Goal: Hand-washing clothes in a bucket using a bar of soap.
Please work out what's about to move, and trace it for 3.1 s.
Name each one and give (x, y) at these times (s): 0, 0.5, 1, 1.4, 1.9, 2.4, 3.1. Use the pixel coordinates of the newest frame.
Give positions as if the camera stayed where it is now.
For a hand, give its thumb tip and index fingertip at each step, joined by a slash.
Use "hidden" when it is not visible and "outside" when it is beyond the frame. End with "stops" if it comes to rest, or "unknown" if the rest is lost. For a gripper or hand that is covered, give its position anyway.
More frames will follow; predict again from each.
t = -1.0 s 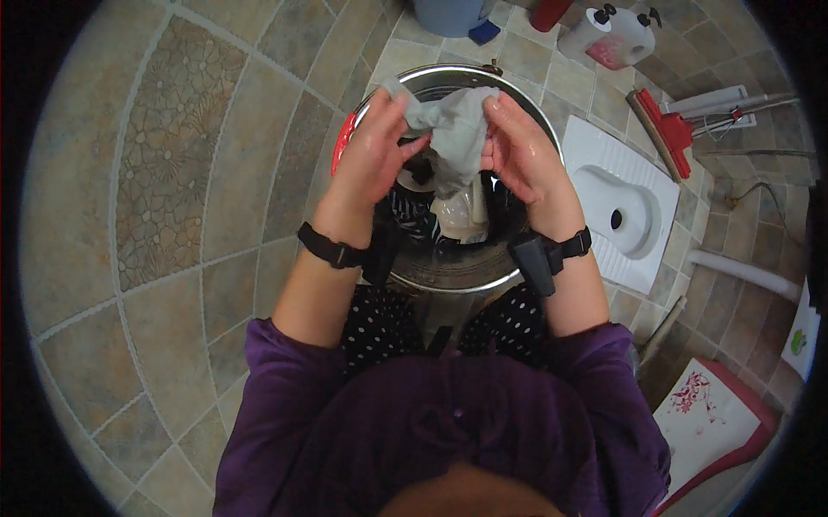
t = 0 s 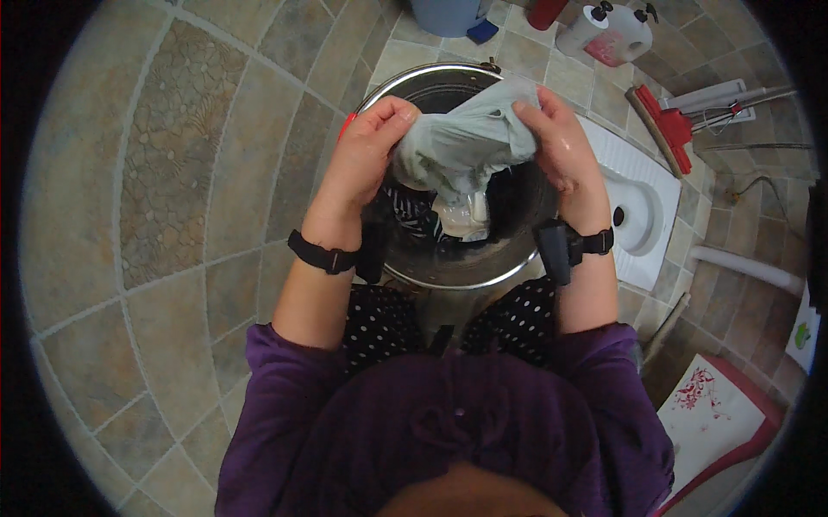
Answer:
pale gray-green garment: (463, 140) (418, 144) (427, 158) (411, 137) (400, 166) (401, 171) (419, 153)
cream bar of soap: (480, 207) (480, 207) (480, 207) (480, 207) (475, 175) (471, 152) (323, 120)
left hand: (412, 111)/(420, 117) (386, 98)/(418, 93) (409, 113)/(435, 118) (395, 112)/(411, 98) (393, 135)/(398, 131) (388, 136)/(398, 129) (388, 120)/(410, 110)
right hand: (519, 101)/(507, 92) (441, 148)/(440, 139) (441, 147)/(446, 141) (474, 153)/(486, 145) (473, 198)/(482, 193) (485, 159)/(494, 160) (417, 118)/(415, 82)

